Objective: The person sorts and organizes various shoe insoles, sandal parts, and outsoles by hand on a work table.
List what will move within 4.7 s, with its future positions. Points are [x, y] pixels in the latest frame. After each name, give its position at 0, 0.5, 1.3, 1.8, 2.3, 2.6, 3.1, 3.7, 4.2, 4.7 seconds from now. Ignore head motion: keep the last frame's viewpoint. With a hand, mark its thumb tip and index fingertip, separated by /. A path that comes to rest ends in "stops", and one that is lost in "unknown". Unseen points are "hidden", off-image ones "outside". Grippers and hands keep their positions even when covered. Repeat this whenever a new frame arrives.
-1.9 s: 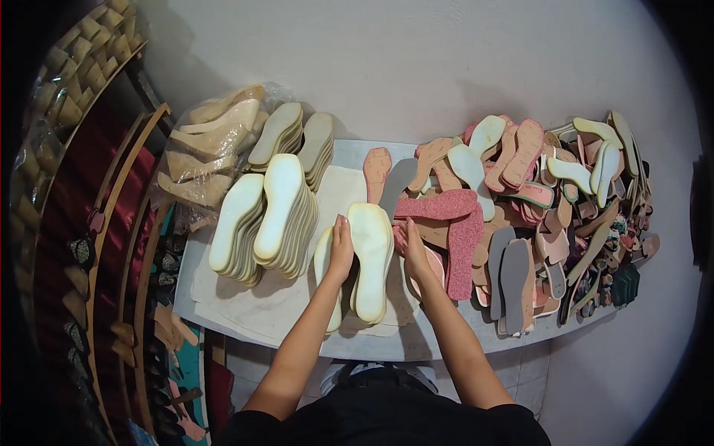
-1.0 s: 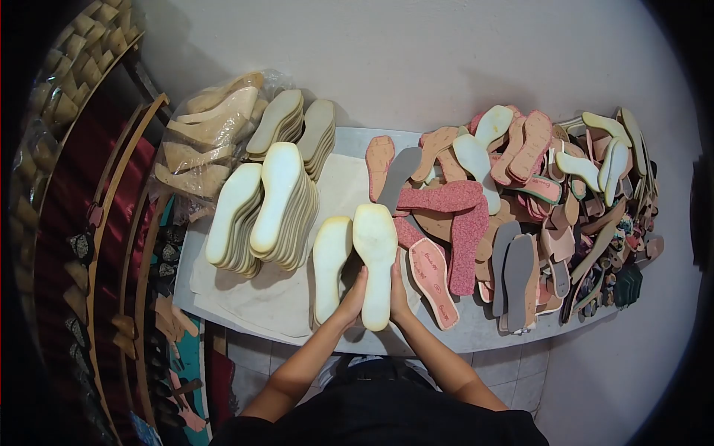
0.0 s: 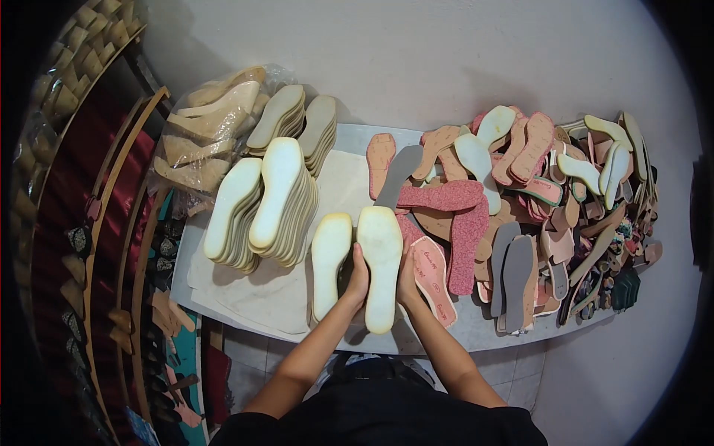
left hand: [356, 244]/[379, 243] [354, 237]/[369, 231] [346, 282]/[362, 267] [358, 336]/[341, 306] [362, 331]/[358, 303] [372, 329]/[360, 306] [375, 326]/[368, 299] [352, 243]/[371, 236] [344, 248]/[363, 245] [462, 276]/[462, 258]
right hand: [413, 246]/[401, 236] [409, 235]/[400, 221] [422, 253]/[406, 240] [386, 171]/[368, 187] [365, 192]/[356, 207] [368, 192]/[354, 206] [382, 188]/[362, 199] [409, 233]/[397, 222] [411, 238]/[402, 225] [475, 271]/[466, 259]

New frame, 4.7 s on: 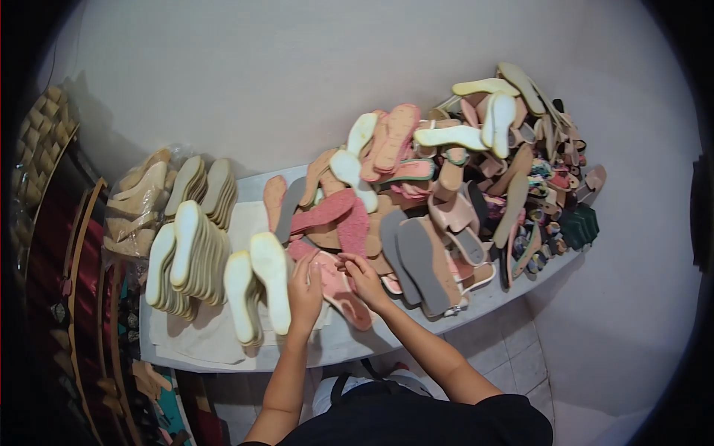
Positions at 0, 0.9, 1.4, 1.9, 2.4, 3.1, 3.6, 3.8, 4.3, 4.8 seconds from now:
bunch of white insoles: [499, 122] [499, 122] [503, 112] [479, 142] [476, 145] [460, 154] [484, 179] [483, 175] [492, 179] [473, 210]
pale yellow insole: [486, 87] [486, 87] [486, 87] [486, 87] [486, 87] [475, 106] [479, 152] [474, 151] [485, 154] [456, 178]
bunch of gray-beige insoles with pink backs: [521, 87] [521, 87] [521, 87] [521, 87] [521, 87] [521, 87] [521, 87] [519, 83] [521, 83] [465, 139]
left hand: [315, 266]/[315, 252] [462, 133]/[457, 123] [468, 146]/[451, 137] [479, 149]/[472, 151] [492, 154]/[477, 151] [462, 151]/[467, 155] [486, 156]/[485, 156] [489, 153]/[482, 153] [501, 157]/[489, 157] [480, 187]/[458, 180]
right hand: [348, 262]/[339, 256] [513, 159]/[514, 154] [491, 135]/[514, 122] [501, 177]/[505, 150] [502, 163]/[491, 152] [498, 91]/[499, 100] [493, 129]/[490, 120] [524, 102]/[534, 89] [551, 106]/[535, 103] [492, 171]/[481, 157]

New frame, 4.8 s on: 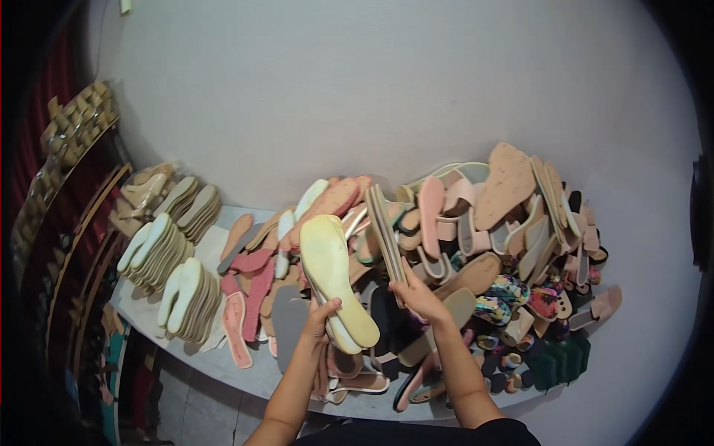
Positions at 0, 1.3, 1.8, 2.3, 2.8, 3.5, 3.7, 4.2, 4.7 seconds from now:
bunch of white insoles: [337, 320] [140, 261] [145, 252] [144, 259] [152, 269] [141, 275] [138, 278] [137, 281] [147, 283]
pale yellow insole: [337, 279] [152, 257] [153, 257] [153, 263] [171, 268] [164, 286] [157, 286] [156, 290] [165, 282]
bunch of gray-beige insoles with pink backs: [386, 234] [195, 204] [199, 199] [190, 201] [182, 200] stops
left hand: [339, 301]/[336, 282] [142, 267]/[153, 261] [143, 266]/[156, 260] [142, 271]/[156, 265] [159, 273]/[166, 271] [142, 285]/[152, 275] [138, 287]/[149, 277] [140, 285]/[152, 281] [150, 287]/[161, 285]
right hand: [391, 284]/[396, 261] [197, 213]/[201, 209] [194, 213]/[207, 208] [187, 216]/[198, 210] [158, 278]/[166, 262] [145, 298]/[159, 288] [139, 299]/[155, 286] [136, 306]/[152, 290] [146, 306]/[156, 285]

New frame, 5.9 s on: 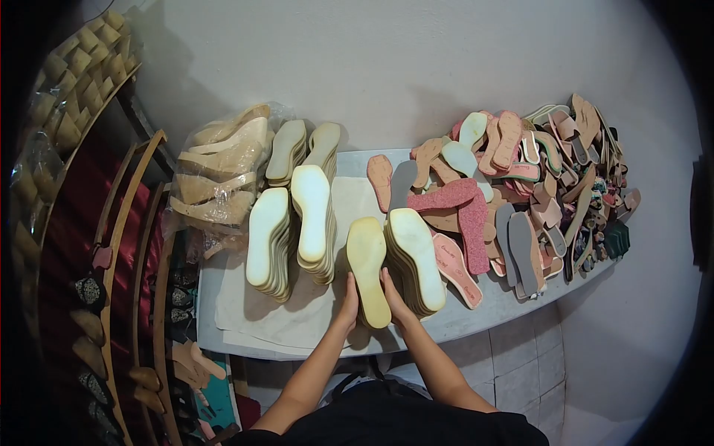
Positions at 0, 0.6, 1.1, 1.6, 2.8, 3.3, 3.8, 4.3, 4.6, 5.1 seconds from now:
white insole with tan back: [463, 163] [463, 163] [463, 163] [463, 163] [463, 163] [463, 163] [463, 163] [461, 168] [464, 167] [460, 184]
left hand: [348, 275]/[359, 272] [348, 273]/[359, 272] [342, 254]/[358, 252] [338, 266]/[354, 262] [405, 323]/[405, 303] [521, 299]/[516, 286] [519, 237]/[513, 230] [478, 188]/[463, 182] [459, 184]/[458, 187] [477, 182]/[451, 173]
right hand: [385, 268]/[367, 267] [384, 268]/[372, 261] [384, 255]/[371, 252] [386, 260]/[372, 255] [429, 318]/[413, 305] [527, 297]/[510, 290] [528, 245]/[520, 237] [483, 194]/[486, 186] [494, 200]/[495, 190] [494, 205]/[490, 204]

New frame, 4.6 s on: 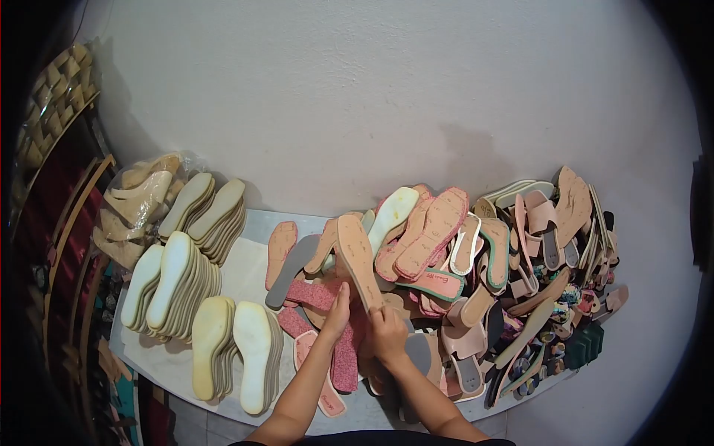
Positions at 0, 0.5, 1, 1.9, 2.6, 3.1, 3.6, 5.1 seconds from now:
white insole with tan back: [359, 262] [338, 286] [327, 300] [318, 305] [366, 333] [377, 373] [259, 383] [248, 353]
white insole with yellow stains: [390, 219] [390, 219] [389, 216] [385, 206] [401, 326] [409, 385] [327, 373] [266, 340]
left hand: [338, 286]/[348, 284] [346, 294]/[320, 275] [335, 310]/[298, 292] [321, 312]/[296, 294] [359, 341]/[343, 320] [390, 395]/[391, 389] [255, 400]/[244, 383] [242, 361]/[234, 347]
right hand: [370, 319]/[372, 310] [360, 329]/[362, 324] [364, 247]/[372, 227] [360, 225]/[387, 208] [416, 370]/[408, 328] [410, 425]/[416, 395] [328, 416]/[336, 387] [256, 379]/[266, 354]

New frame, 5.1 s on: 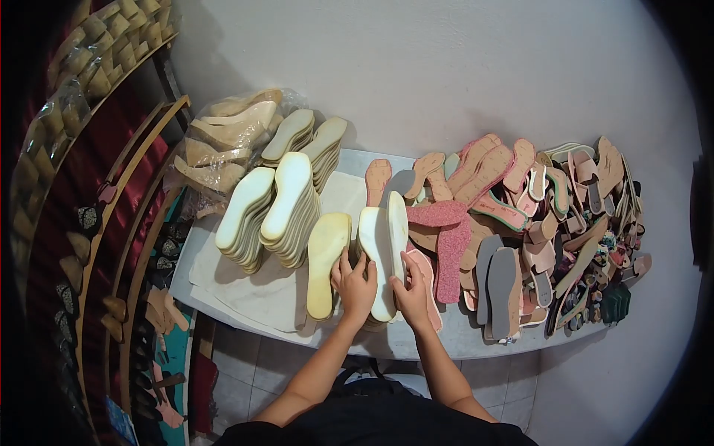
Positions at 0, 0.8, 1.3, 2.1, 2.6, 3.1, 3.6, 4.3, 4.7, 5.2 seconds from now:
white insole with yellow stains: [397, 243] [328, 252] [326, 250] [329, 259] stops
bunch of tan-backed pale insoles: [609, 165] [609, 165] [609, 165] [609, 165] [609, 165] [609, 165] [612, 166] [600, 157] [609, 165] [584, 217]
pale insole with yellow edge: hidden hidden hidden hidden hidden hidden hidden hidden [626, 162] [613, 211]
left hand: [374, 266]/[363, 255] [302, 273]/[305, 265] [302, 280]/[306, 273] [458, 313]/[455, 298] [570, 329]/[569, 315] [607, 261]/[604, 251] [617, 193]/[611, 173] [607, 175]/[600, 148] [627, 172]/[620, 170] [603, 223]/[595, 218]
right hand: [392, 280]/[401, 254] [319, 291]/[332, 269] [311, 281]/[326, 276] [455, 316]/[460, 303] [564, 327]/[568, 318] [602, 267]/[601, 258] [623, 178]/[620, 176] [621, 174]/[616, 168] [632, 185]/[625, 176] [612, 242]/[612, 227]

